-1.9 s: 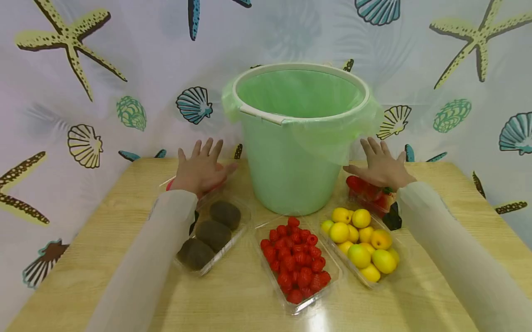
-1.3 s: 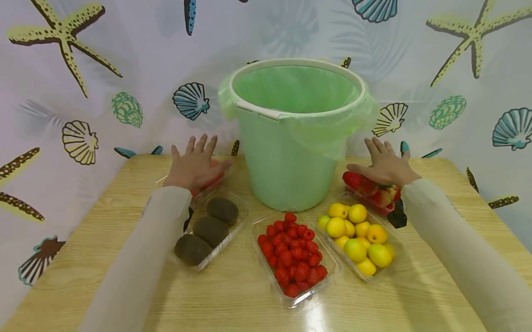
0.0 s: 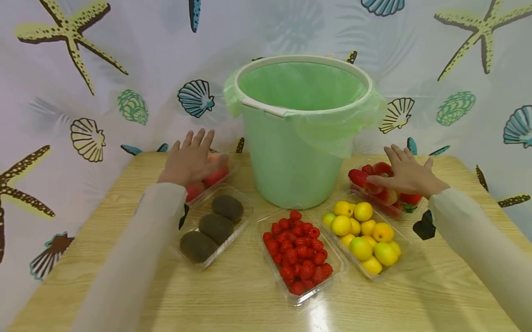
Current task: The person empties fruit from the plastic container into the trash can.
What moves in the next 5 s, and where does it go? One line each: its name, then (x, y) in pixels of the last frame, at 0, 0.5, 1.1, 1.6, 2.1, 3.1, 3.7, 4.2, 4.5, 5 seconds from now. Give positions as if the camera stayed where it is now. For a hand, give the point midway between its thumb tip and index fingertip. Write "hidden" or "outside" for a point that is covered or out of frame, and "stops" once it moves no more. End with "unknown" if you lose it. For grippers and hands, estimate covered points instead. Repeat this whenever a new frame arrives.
clear plastic strawberry container: (382, 192) (382, 192) (382, 192) (382, 192) (385, 190) (381, 190) (385, 187) (402, 161) (415, 144) (426, 106)
bunch of red strawberries: (380, 185) (380, 185) (380, 185) (380, 185) (386, 184) (381, 184) (386, 181) (400, 157) (412, 140) (423, 102)
right hand: (352, 162) (375, 174) (394, 191) (388, 201) (381, 201) (381, 194) (383, 190) (400, 167) (414, 150) (428, 114)

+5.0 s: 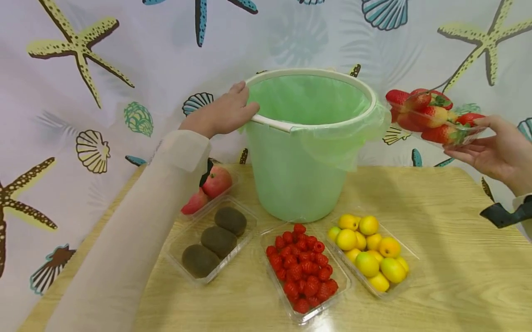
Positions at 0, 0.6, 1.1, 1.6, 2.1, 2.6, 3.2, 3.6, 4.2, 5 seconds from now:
clear plastic strawberry container: (432, 119) (430, 84) (400, 74) (352, 75) (318, 80) (309, 93) (307, 94) (309, 98) (310, 97) (309, 90)
bunch of red strawberries: (430, 115) (427, 80) (397, 72) (350, 72) (315, 76) (309, 92) (304, 98) (300, 113) (293, 122) (289, 114)
right hand: (433, 125) (438, 94) (410, 80) (362, 80) (328, 83) (322, 86) (315, 91) (314, 92) (313, 92) (318, 84)

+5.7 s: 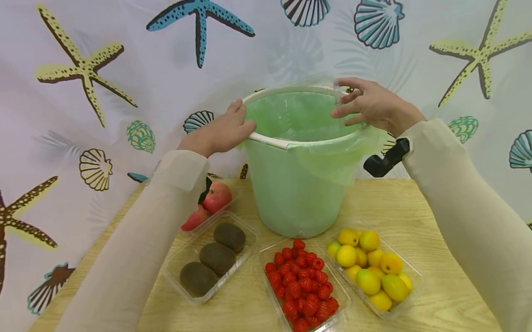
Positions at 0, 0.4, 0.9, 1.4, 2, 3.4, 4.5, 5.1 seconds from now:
clear plastic strawberry container: (304, 108) (303, 108) (307, 107) (317, 103) (358, 96) (454, 141) (390, 201) (384, 202)
right hand: (312, 103) (314, 99) (327, 97) (338, 96) (372, 98) (449, 139) (391, 196) (384, 202)

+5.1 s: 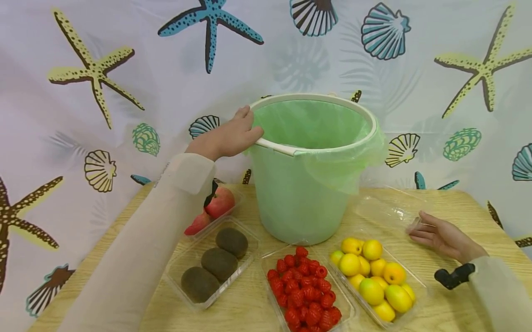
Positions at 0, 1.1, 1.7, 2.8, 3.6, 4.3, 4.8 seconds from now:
clear plastic yellow-fruit container: (376, 279) (376, 279) (376, 279) (373, 278) (375, 271) (374, 268) (378, 266)
bunch of small yellow fruits: (374, 277) (374, 277) (374, 277) (371, 275) (374, 267) (374, 265) (377, 264)
right hand: (389, 210) (393, 228) (390, 261) (380, 294) (385, 275) (386, 265) (385, 263)

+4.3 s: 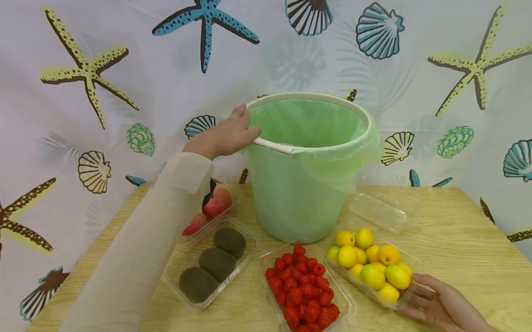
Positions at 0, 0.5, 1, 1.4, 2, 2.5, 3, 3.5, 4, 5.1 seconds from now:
clear plastic yellow-fruit container: (371, 266) (374, 264) (385, 254) (395, 246) (407, 229) (411, 213) (420, 192) (425, 175) (427, 154) (410, 105)
bunch of small yellow fruits: (370, 262) (373, 261) (383, 251) (393, 242) (405, 226) (409, 209) (419, 188) (424, 173) (425, 151) (409, 102)
right hand: (382, 262) (381, 260) (395, 254) (403, 246) (414, 232) (417, 213) (425, 193) (428, 181) (427, 159) (414, 115)

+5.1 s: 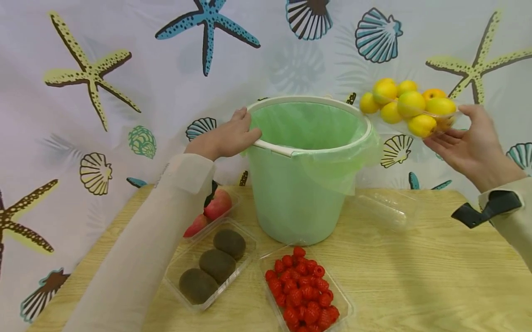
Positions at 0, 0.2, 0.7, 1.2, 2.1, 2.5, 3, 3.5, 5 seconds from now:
clear plastic yellow-fruit container: (409, 108) (394, 106) (363, 105) (349, 105) (335, 113) (331, 113) (328, 114) (321, 117) (326, 111)
bunch of small yellow fruits: (408, 105) (393, 103) (362, 102) (347, 101) (334, 112) (330, 116) (332, 118) (321, 130) hidden
right hand: (413, 118) (401, 115) (371, 109) (354, 103) (338, 104) (337, 106) (335, 107) (330, 115) (339, 111)

